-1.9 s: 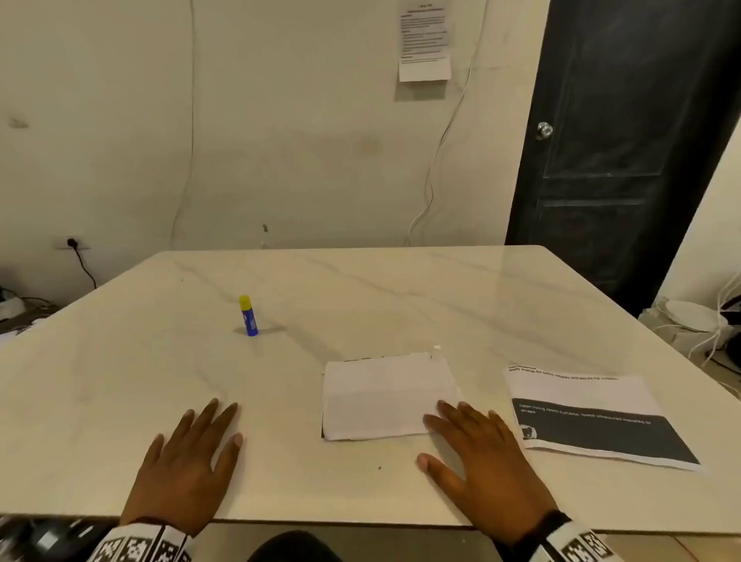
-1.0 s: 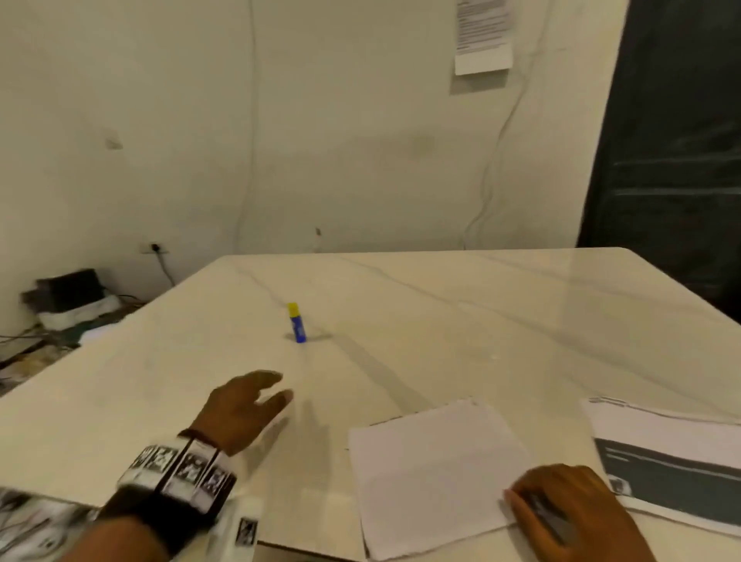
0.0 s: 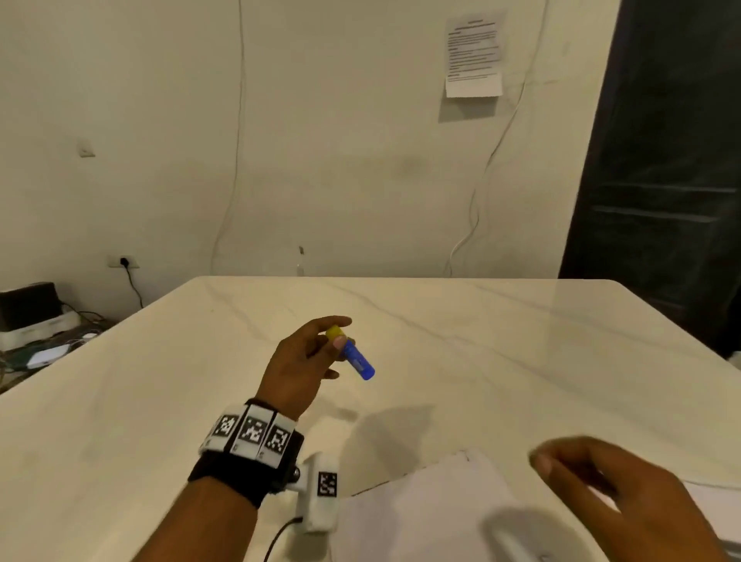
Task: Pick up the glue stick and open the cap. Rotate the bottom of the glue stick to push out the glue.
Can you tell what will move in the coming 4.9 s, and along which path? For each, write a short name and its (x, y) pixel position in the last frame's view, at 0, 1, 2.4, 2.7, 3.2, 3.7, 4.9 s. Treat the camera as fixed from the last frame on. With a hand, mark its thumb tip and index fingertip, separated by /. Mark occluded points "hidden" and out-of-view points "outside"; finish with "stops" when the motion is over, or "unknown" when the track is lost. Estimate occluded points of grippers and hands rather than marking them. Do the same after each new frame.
blue glue stick: hidden (457, 358) (429, 364) (433, 370) stops
yellow glue stick cap: hidden (365, 333) (313, 376) stops

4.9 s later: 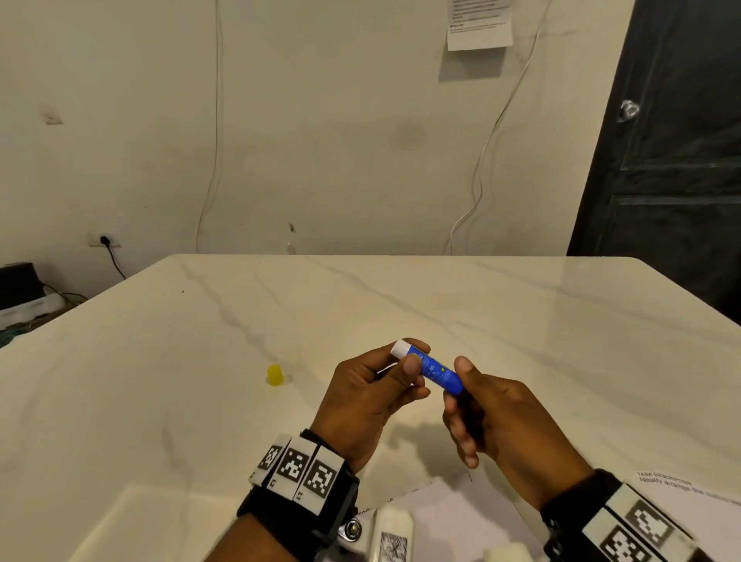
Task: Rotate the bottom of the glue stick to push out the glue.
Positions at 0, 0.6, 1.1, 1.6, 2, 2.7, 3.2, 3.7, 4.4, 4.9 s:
left hand: (415, 359)/(429, 352) (410, 354)/(425, 348) (411, 352)/(426, 344) (414, 358)/(428, 349) (418, 361)/(432, 352) (420, 358)/(430, 350) (422, 360)/(435, 352) (423, 362)/(435, 355) (423, 363)/(438, 355) (434, 363)/(437, 354)
right hand: (459, 359)/(439, 411) (452, 370)/(433, 382) (454, 371)/(436, 382) (456, 366)/(440, 403) (461, 364)/(443, 409) (455, 374)/(437, 390) (462, 367)/(444, 402) (457, 385)/(440, 393) (471, 358)/(456, 420) (469, 356)/(441, 410)

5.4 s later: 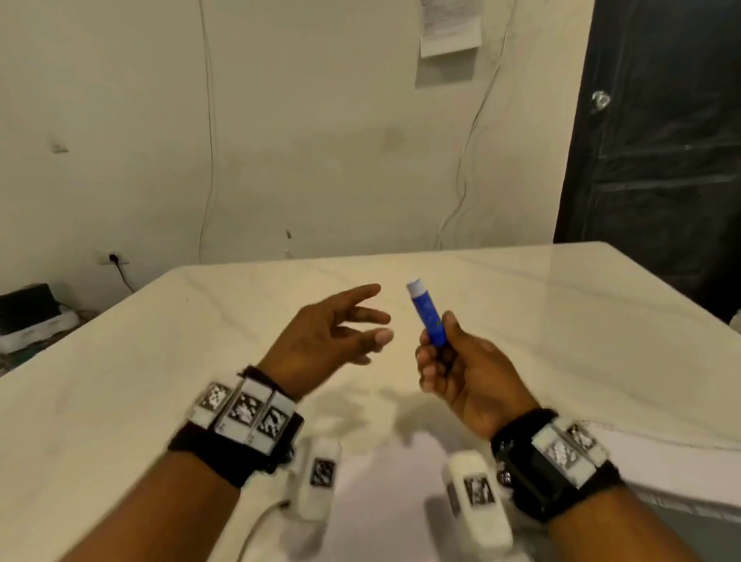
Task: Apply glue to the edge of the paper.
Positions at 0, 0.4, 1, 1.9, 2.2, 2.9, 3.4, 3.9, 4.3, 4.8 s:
blue glue stick: (427, 314) (418, 310) (339, 468) (307, 442) (304, 456) outside outside (346, 551) (384, 548) (496, 504)
left hand: (391, 335)/(381, 285) (331, 531)/(337, 446) outside/(302, 459) outside/(302, 450) outside/(301, 453) outside/(298, 453) outside/(302, 456) outside/(301, 454) outside/(303, 455) outside/(304, 455)
right hand: (447, 310)/(419, 336) (445, 315)/(423, 315) (334, 433)/(338, 471) (298, 443)/(311, 433) (293, 456)/(310, 451) outside/(302, 553) outside (330, 553)/(347, 534) outside/(386, 545) (481, 506)/(497, 492)

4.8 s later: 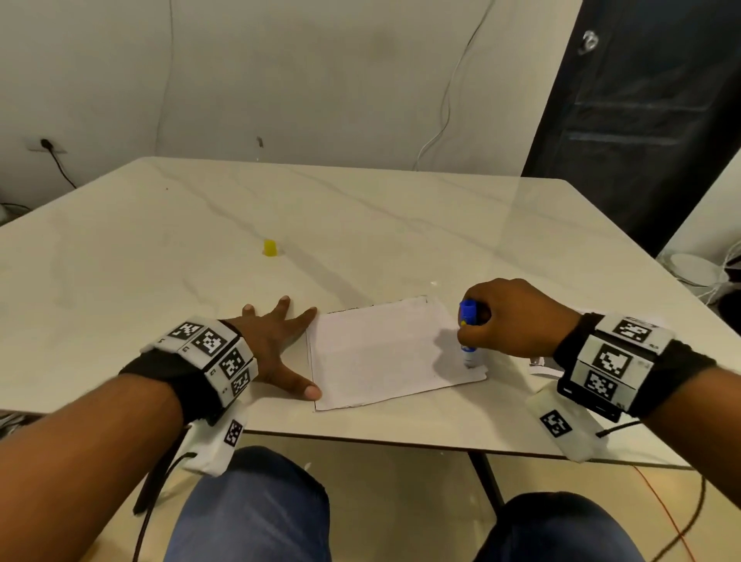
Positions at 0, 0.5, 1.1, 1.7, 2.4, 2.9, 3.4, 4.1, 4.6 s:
blue glue stick: (468, 331) (467, 334) (326, 292) (383, 291) (317, 299) (420, 286) (461, 269) (468, 291) (451, 284)
blank white paper sheet: (389, 351) (389, 351) (389, 351) (389, 351) (389, 351) (389, 351) (389, 351) (412, 357) (415, 356)
left hand: (317, 400)/(313, 310) (317, 400)/(313, 309) (314, 397)/(311, 307) (311, 401)/(311, 309) (311, 398)/(308, 310) (312, 400)/(310, 309) (318, 397)/(311, 307) (416, 360)/(434, 302) (406, 364)/(426, 292)
right hand: (458, 331)/(468, 326) (456, 339)/(465, 332) (320, 291)/(327, 286) (378, 290)/(385, 286) (311, 300)/(315, 287) (415, 288)/(420, 282) (461, 266)/(458, 274) (470, 284)/(462, 295) (445, 284)/(446, 281)

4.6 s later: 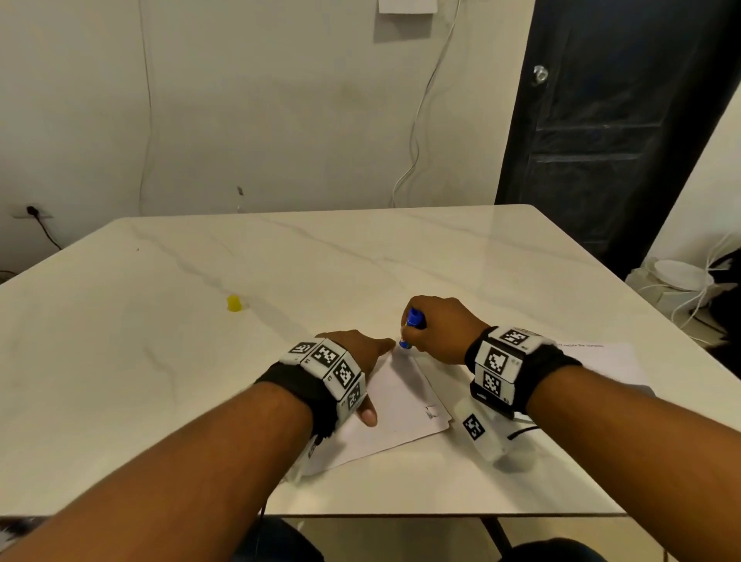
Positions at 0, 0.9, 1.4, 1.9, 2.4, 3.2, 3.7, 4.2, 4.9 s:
blue glue stick: (411, 329) (433, 381) (421, 394) (429, 382) (411, 412) (302, 426) (315, 429) (281, 419) (264, 363)
blank white paper sheet: (376, 411) (376, 411) (376, 411) (376, 411) (376, 394) (346, 408) stops
left hand: (371, 419)/(389, 337) (370, 419)/(391, 344) (367, 422)/(389, 342) (372, 418)/(390, 339) (367, 421)/(380, 324) (292, 433)/(311, 402) (273, 465)/(306, 406) (272, 461)/(262, 368) (269, 461)/(261, 364)
right hand: (404, 330)/(406, 326) (422, 385)/(428, 381) (405, 403)/(417, 393) (417, 381)/(428, 381) (405, 404)/(405, 407) (287, 432)/(304, 426) (301, 440)/(315, 430) (266, 427)/(279, 416) (253, 368)/(263, 360)

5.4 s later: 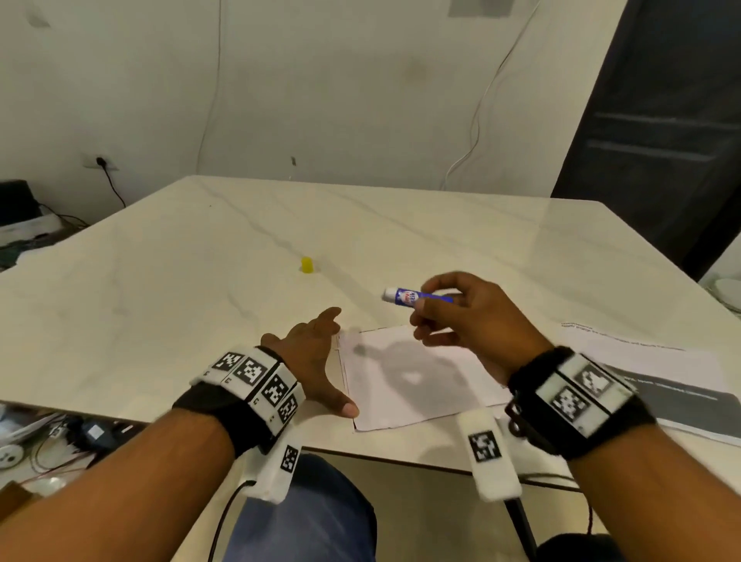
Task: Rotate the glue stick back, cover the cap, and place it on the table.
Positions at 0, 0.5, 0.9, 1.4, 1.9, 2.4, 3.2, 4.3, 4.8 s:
blue glue stick: (417, 299) (457, 332) (455, 347) (456, 350) (458, 353) (460, 360) (458, 361) (460, 358) (464, 363)
left hand: (357, 412)/(338, 310) (443, 336)/(436, 292) (457, 331)/(462, 330) (463, 333)/(461, 331) (468, 344)/(465, 334) (476, 354)/(468, 339) (471, 352)/(472, 344) (472, 345)/(473, 341) (480, 351)/(478, 345)
right hand: (419, 303)/(421, 296) (480, 324)/(439, 343) (484, 354)/(444, 375) (484, 363)/(453, 363) (473, 375)/(455, 355) (448, 390)/(442, 374) (448, 387)/(449, 372) (455, 389)/(449, 370) (453, 388)/(458, 381)

